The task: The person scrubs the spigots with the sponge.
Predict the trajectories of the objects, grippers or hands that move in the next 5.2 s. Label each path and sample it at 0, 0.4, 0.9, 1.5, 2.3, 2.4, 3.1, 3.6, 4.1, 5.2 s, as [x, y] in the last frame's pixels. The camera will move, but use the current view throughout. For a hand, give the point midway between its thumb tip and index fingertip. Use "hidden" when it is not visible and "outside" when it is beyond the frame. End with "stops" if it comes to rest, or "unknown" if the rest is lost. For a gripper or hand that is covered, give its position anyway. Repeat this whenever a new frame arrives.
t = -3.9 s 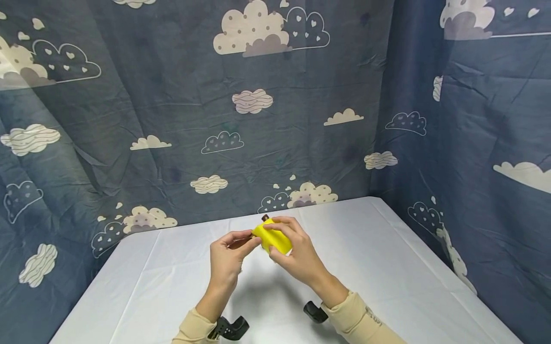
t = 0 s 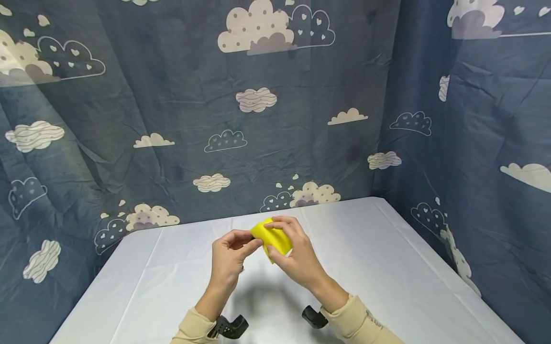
yellow sponge: [271, 238] [273, 237] [286, 228] [297, 221] [294, 219] [292, 219] [284, 228] [276, 234] [270, 239] [278, 233]
reddish-brown spigot: [262, 230] [255, 228] [264, 230] [275, 231] [277, 236] [277, 236] [272, 239] [260, 235] hidden [252, 221]
left hand: [267, 237] [260, 231] [259, 230] [262, 232] [263, 232] [263, 232] [267, 234] [269, 235] [264, 234] [243, 220]
right hand: [275, 237] [277, 237] [291, 226] [302, 215] [304, 212] [303, 213] [288, 224] [279, 232] [275, 236] [283, 233]

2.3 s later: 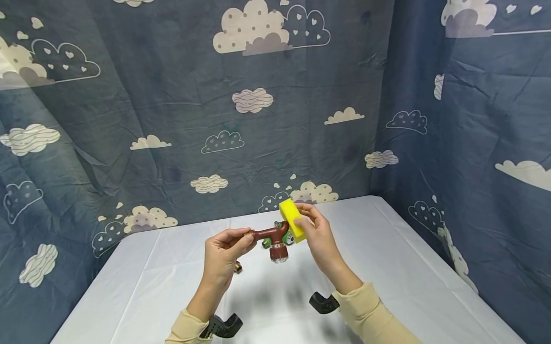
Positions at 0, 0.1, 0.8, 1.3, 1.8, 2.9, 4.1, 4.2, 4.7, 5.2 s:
yellow sponge: [292, 219] [290, 219] [281, 228] [274, 234] [268, 239] [276, 233] [288, 219] [282, 222] [268, 232] [265, 235]
reddish-brown spigot: [275, 236] [274, 236] [270, 239] [257, 235] hidden [250, 222] [275, 243] [275, 245] [268, 264] [247, 225]
left hand: [260, 232] [260, 232] [265, 234] [267, 236] [262, 234] [240, 221] [283, 249] [285, 252] [281, 255] [273, 243]
right hand: [301, 212] [300, 212] [285, 224] [277, 232] [272, 236] [281, 233] [295, 216] [291, 220] [276, 236] [272, 243]

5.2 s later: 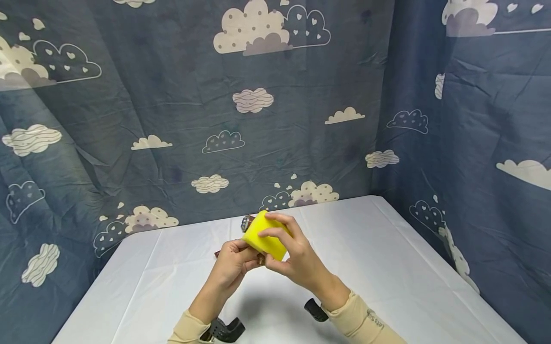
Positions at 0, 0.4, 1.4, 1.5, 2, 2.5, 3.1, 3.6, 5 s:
yellow sponge: [265, 235] [272, 230] [283, 221] [283, 221] [262, 238] [256, 245] [257, 244] [266, 235] [264, 237]
reddish-brown spigot: [248, 225] [252, 227] [260, 236] [260, 238] [239, 225] [231, 221] [227, 223] [226, 228] [241, 234]
left hand: [273, 243] [271, 241] [273, 242] [273, 241] [261, 229] [250, 224] [245, 223] [247, 225] [265, 235]
right hand: [273, 243] [279, 238] [288, 220] [286, 222] [269, 243] [264, 252] [266, 250] [274, 231] [272, 244]

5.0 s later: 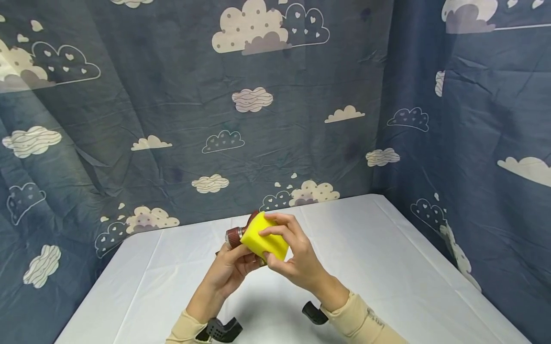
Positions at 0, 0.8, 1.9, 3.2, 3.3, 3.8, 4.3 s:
yellow sponge: [264, 237] [282, 220] [307, 219] [346, 218] [346, 218] [348, 222] [350, 227]
reddish-brown spigot: [241, 234] [253, 267] [184, 258] [188, 267] stops
left hand: [265, 235] [267, 267] [199, 263] [187, 273] stops
right hand: [271, 243] [289, 226] [312, 224] [351, 218] [350, 218] [353, 220] [356, 227]

